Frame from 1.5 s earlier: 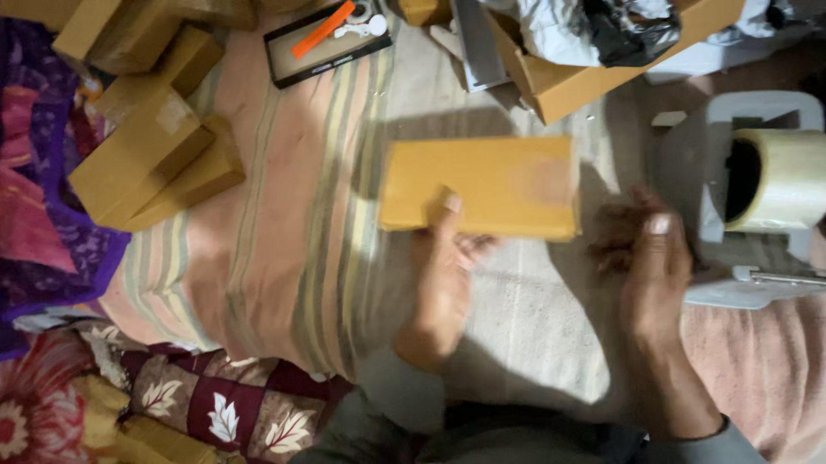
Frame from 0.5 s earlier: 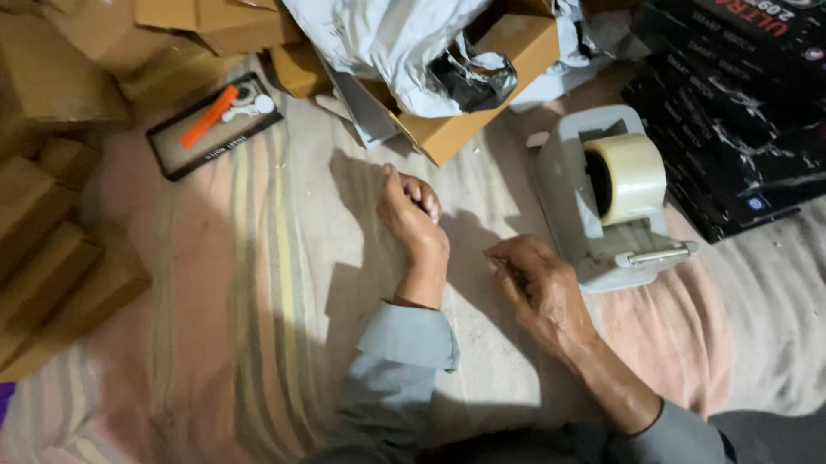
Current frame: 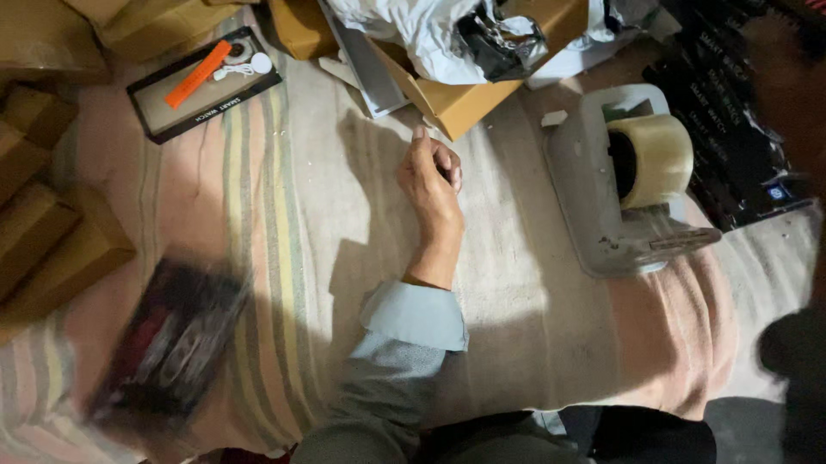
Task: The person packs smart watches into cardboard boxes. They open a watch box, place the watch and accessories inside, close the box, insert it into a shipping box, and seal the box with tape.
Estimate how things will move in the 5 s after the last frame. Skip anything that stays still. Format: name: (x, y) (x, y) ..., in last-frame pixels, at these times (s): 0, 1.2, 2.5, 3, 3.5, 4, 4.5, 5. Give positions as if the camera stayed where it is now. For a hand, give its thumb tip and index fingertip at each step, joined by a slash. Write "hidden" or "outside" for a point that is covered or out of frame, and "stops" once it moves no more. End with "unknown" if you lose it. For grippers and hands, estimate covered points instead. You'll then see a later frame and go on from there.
black ULTRA watch box lid: hidden (433, 291) (456, 279) (388, 261) (434, 258) (463, 279) (454, 270) (365, 287)
white watch box tray: hidden (469, 293) (524, 286) (520, 262) (485, 257) (581, 257) (622, 280) (541, 255)
white charging cable: hidden hidden (539, 342) (545, 336) (562, 351) (584, 371) stops
long black ribbed watch strap: hidden hidden (549, 314) (537, 279) hidden hidden hidden (467, 338)
white paper leaflet: hidden hidden (467, 293) (398, 258) (392, 249) (386, 240) stops
left hand: (417, 132)/(440, 167) (454, 271)/(447, 260) (469, 260)/(459, 252) (367, 248)/(346, 217) (477, 285)/(444, 226) (451, 261)/(393, 212) (481, 281)/(439, 217) (485, 263)/(483, 228)
right hand: (642, 102)/(663, 68) (484, 331)/(507, 291) (567, 301)/(543, 288) (524, 306)/(553, 265) (471, 333)/(503, 253) (583, 350)/(596, 277) (698, 374)/(624, 281) (618, 319)/(553, 279)

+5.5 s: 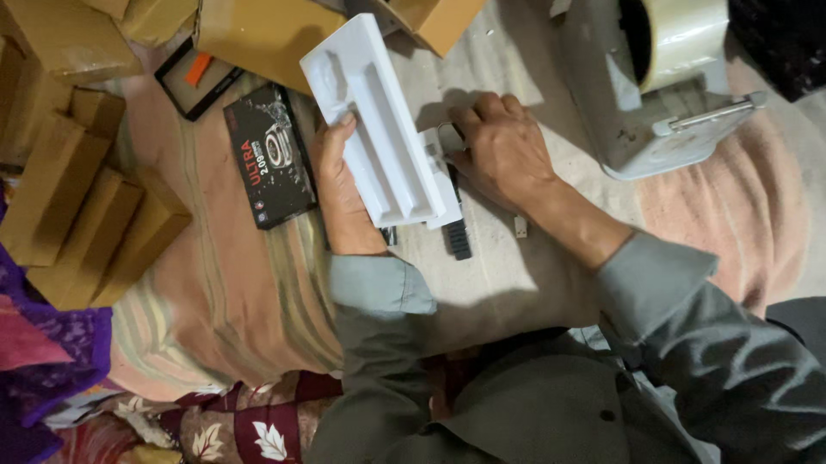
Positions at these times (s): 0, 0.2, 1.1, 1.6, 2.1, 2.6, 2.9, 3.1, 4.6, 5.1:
white watch box tray: (374, 122) (388, 121) (429, 184) (469, 176) (471, 187) stops
smart watch body: (449, 138) (472, 148) (591, 202) (602, 203) (589, 182) (533, 189) (529, 199) (529, 198) (537, 170) (573, 187)
left hand: (350, 120)/(355, 91) (364, 114)/(370, 89) (394, 187)/(399, 155) (429, 172)/(447, 153) (442, 166)/(448, 167) (427, 167)/(435, 160) (429, 168)/(436, 170) (428, 169)/(436, 167) (432, 168)/(435, 171) (429, 165)/(436, 161)
right hand: (458, 152)/(457, 116) (453, 147)/(457, 115) (568, 221)/(571, 181) (588, 217)/(576, 191) (625, 141)/(544, 156) (526, 192)/(531, 138) (506, 219)/(534, 155) (511, 219)/(532, 160) (559, 136)/(534, 135) (590, 141)/(548, 166)

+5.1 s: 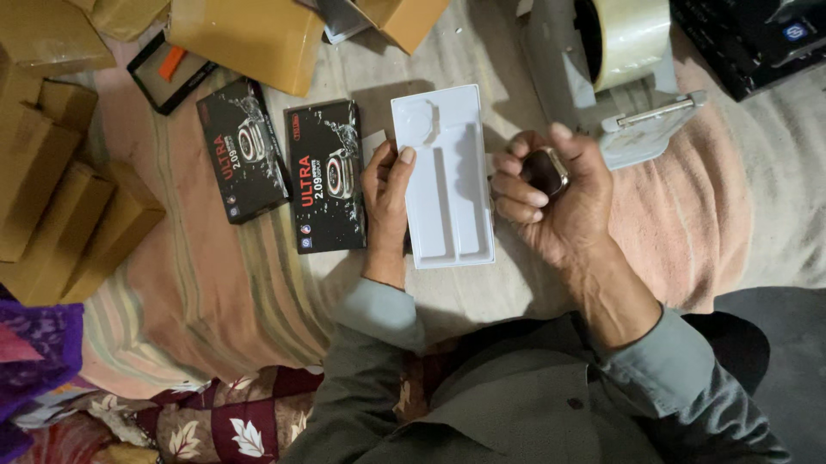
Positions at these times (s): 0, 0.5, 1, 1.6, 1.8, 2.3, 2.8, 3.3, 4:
white watch box tray: (444, 177) (446, 174) (449, 176) (452, 194) (454, 184) (459, 190) (408, 156) (413, 161) (427, 171)
smart watch body: (545, 171) (557, 182) (550, 170) (424, 136) (435, 132) (434, 134) (362, 117) (376, 115) (396, 119)
white charging cable: (491, 179) (491, 179) (491, 179) (491, 179) (491, 179) (491, 179) (491, 179) (487, 187) (511, 196)
left hand: (408, 152)/(415, 148) (410, 151)/(418, 154) (418, 150)/(424, 151) (422, 168)/(427, 154) (421, 161)/(426, 152) (425, 163)/(431, 152) (368, 153)/(378, 129) (370, 148)/(384, 121) (390, 153)/(398, 135)
right hand: (561, 127)/(521, 151) (574, 134)/(512, 135) (590, 112)/(545, 90) (440, 106)/(412, 64) (500, 152)/(462, 118) (457, 189)/(451, 149) (543, 189)/(543, 176) (491, 200)/(505, 194) (522, 201)/(512, 202)

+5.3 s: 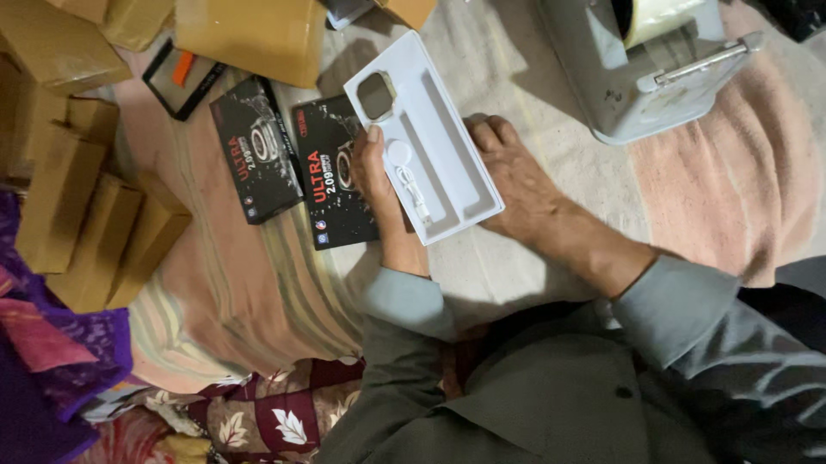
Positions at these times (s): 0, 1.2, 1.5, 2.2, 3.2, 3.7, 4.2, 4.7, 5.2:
white watch box tray: (425, 139) (441, 139) (442, 137) (437, 135) (431, 134) (433, 137) (436, 141) (438, 141) (451, 141)
smart watch body: (374, 95) (390, 95) (392, 94) (386, 90) (380, 90) (382, 90) (388, 93) (391, 92) (407, 92)
white charging cable: (409, 178) (423, 179) (427, 177) (421, 176) (414, 178) (418, 177) (421, 181) (422, 179) (436, 179)
long black ribbed watch strap: hidden (487, 114) (466, 140) (451, 144) (441, 145) (442, 147) (443, 154) (446, 154) (458, 161)
short black buckle strap: hidden (521, 133) (541, 105) (544, 106) (487, 112) (503, 102) (534, 113) (537, 109) (463, 126)
left hand: (372, 133)/(393, 113) (392, 129)/(404, 116) (397, 129)/(404, 115) (389, 125)/(399, 109) (383, 126)/(394, 106) (384, 128)/(392, 107) (389, 129)/(401, 113) (392, 128)/(402, 109) (407, 126)/(415, 114)
right hand: (457, 192)/(445, 152) (522, 89)/(547, 87) (492, 140)/(513, 143) (522, 146)/(568, 100) (547, 128)/(549, 110) (519, 129)/(523, 123) (549, 131)/(549, 134) (546, 128)/(546, 131) (489, 150)/(505, 143)

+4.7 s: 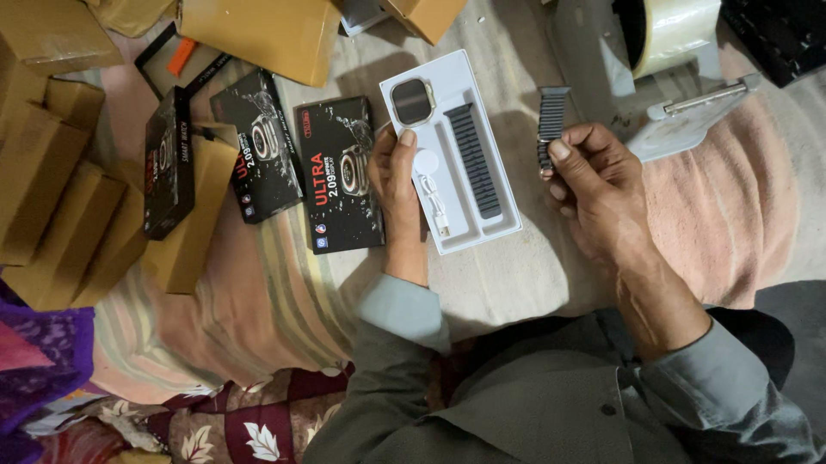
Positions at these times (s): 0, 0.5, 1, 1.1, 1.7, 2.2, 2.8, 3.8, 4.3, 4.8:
black ULTRA watch box lid: (339, 174) (339, 174) (339, 174) (339, 174) (339, 174) (339, 174) (346, 168) (500, 131) (514, 140) (508, 133)
white watch box tray: (450, 152) (462, 153) (471, 146) (482, 148) (503, 139) (503, 139) (503, 139) (503, 139) hidden hidden
smart watch body: (412, 102) (426, 103) (436, 96) (450, 96) (471, 88) (471, 88) (471, 88) hidden hidden hidden
white charging cable: (432, 188) (445, 189) (461, 184) (468, 186) (482, 164) hidden hidden hidden hidden hidden
long black ribbed watch strap: (474, 161) (483, 169) (489, 159) (499, 161) (533, 155) (533, 155) (533, 155) hidden hidden hidden
short black buckle strap: (551, 128) (478, 139) (492, 131) (501, 133) (516, 123) (516, 123) hidden hidden hidden hidden
white paper leaflet: hidden (386, 138) (386, 138) (386, 138) (396, 156) (547, 153) (502, 145) hidden hidden hidden
left hand: (407, 136)/(418, 119) (421, 136)/(428, 126) (435, 133)/(443, 119) (447, 129)/(446, 110) (423, 182)/(391, 167) (526, 193)/(517, 168) (401, 179)/(347, 156) (529, 151)/(472, 93) (562, 213)/(520, 124) (463, 208)/(499, 159)
right hand: (557, 146)/(557, 149) (500, 164)/(515, 158) (528, 154)/(541, 134) (534, 151)/(545, 126) (557, 136)/(556, 133) (549, 150)/(542, 166) (508, 114)/(526, 113) (554, 185)/(548, 147) (566, 178)/(552, 144) (571, 214)/(587, 159)

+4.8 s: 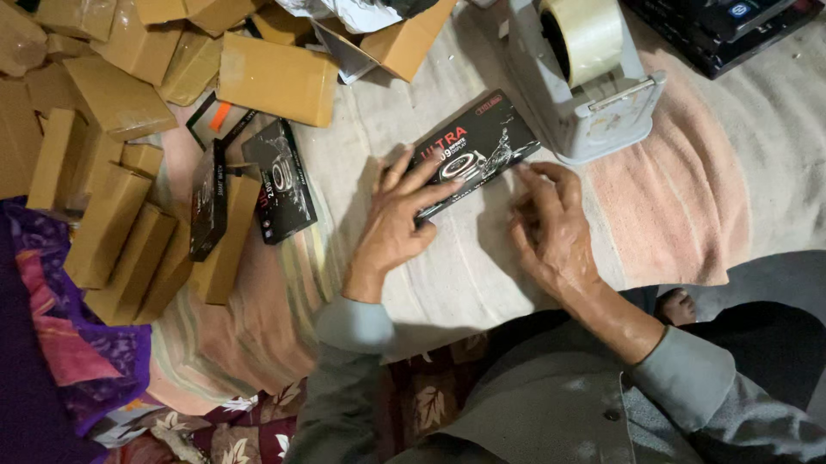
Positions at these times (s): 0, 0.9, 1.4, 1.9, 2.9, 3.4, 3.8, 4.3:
black ULTRA watch box lid: (465, 155) (464, 163) (464, 163) (464, 163) (464, 163) (464, 163) (464, 163) (440, 191)
brown shipping box with open flap: hidden hidden hidden hidden (400, 156) (415, 159) (391, 153) (337, 150)
left hand: (437, 223)/(459, 176) (512, 97)/(501, 88) unknown
right hand: (523, 218)/(524, 167) (522, 203)/(528, 175) (517, 213)/(532, 194) (510, 195)/(522, 166) (495, 127)/(487, 89) (505, 151)/(476, 159) (482, 144)/(490, 113) (465, 156)/(499, 144)

